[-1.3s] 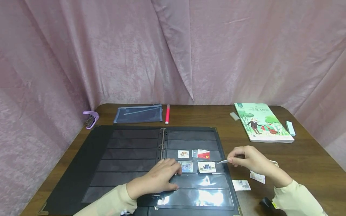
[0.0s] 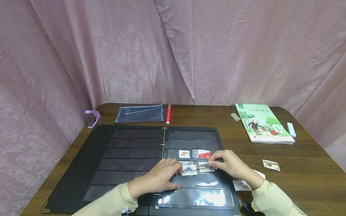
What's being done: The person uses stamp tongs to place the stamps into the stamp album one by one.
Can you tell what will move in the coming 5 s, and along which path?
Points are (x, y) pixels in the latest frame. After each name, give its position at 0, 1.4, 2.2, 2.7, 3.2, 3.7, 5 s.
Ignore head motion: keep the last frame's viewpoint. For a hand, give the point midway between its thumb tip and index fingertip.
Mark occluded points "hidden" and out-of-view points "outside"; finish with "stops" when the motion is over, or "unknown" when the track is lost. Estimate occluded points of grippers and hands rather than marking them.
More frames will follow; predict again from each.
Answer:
metal stamp tongs: (205, 164) (202, 172) (201, 171) (213, 165) (230, 166) (249, 174) (263, 182)
stamp with blue building picture: (189, 170) (186, 178) stops
right hand: (207, 164) (203, 169) (203, 169) (215, 163) (233, 164) (253, 171) (267, 181)

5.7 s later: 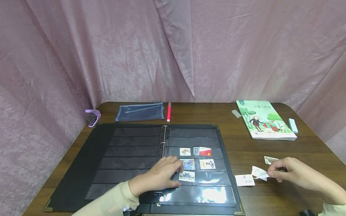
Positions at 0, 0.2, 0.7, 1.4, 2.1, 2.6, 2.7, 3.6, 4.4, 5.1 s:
metal stamp tongs: (264, 176) (264, 173) (260, 162) (238, 155) (224, 157) (222, 159) (222, 160) (224, 168) stops
white stamp with faint drawing: (245, 180) (245, 177) (239, 166) (223, 162) (207, 162) (206, 163) (206, 164) (209, 173) stops
right hand: (268, 175) (268, 172) (263, 161) (242, 154) (226, 157) (224, 159) (224, 160) (226, 167) (224, 162) (225, 164)

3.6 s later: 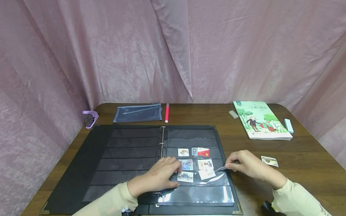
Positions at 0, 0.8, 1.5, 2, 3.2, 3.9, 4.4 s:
metal stamp tongs: (222, 168) (220, 165) (221, 167) (223, 163) (249, 163) (269, 169) (283, 176)
left hand: (177, 179) (178, 179) (178, 179) (178, 179) (176, 193) stops
right hand: (224, 167) (222, 162) (223, 164) (226, 160) (253, 162) (274, 170) (287, 176)

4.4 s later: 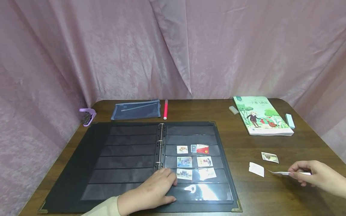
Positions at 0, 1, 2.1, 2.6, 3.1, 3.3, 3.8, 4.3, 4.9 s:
metal stamp tongs: (283, 173) (273, 172) (267, 164) (261, 160) (238, 161) (224, 164) (203, 168) (205, 172) (208, 179)
pale green stamp: (256, 169) (252, 169) (248, 166) (243, 163) (221, 167) (209, 171) (187, 174) (189, 181) (192, 186)
right hand: (288, 173) (279, 172) (270, 165) (264, 161) (240, 162) (227, 164) (205, 168) (207, 174) (211, 179)

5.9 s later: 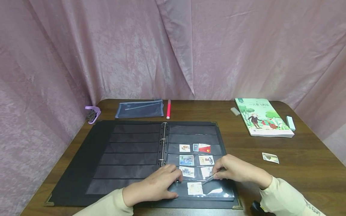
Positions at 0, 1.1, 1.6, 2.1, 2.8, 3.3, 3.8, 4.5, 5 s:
metal stamp tongs: (210, 179) (230, 164) (251, 157) (269, 152) (290, 157) (295, 163) (291, 163) (285, 161) (287, 157)
right hand: (212, 178) (232, 164) (254, 158) (272, 153) (294, 159) (300, 164) (294, 164) (288, 162) (290, 158)

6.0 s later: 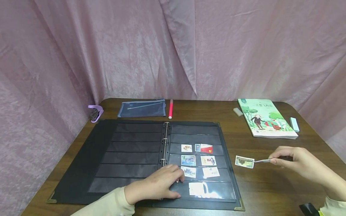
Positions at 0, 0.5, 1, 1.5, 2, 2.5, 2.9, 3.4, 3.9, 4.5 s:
metal stamp tongs: (265, 161) (245, 167) (231, 171) (228, 175) (228, 177) (227, 180) (228, 177) (227, 177) (229, 174) (234, 163)
stamp with olive landscape picture: (244, 162) (226, 171) (214, 177) (212, 182) (213, 185) (214, 189) stops
right hand: (269, 161) (247, 166) (233, 170) (229, 173) (229, 175) (229, 176) (230, 173) (228, 174) (231, 171) (235, 163)

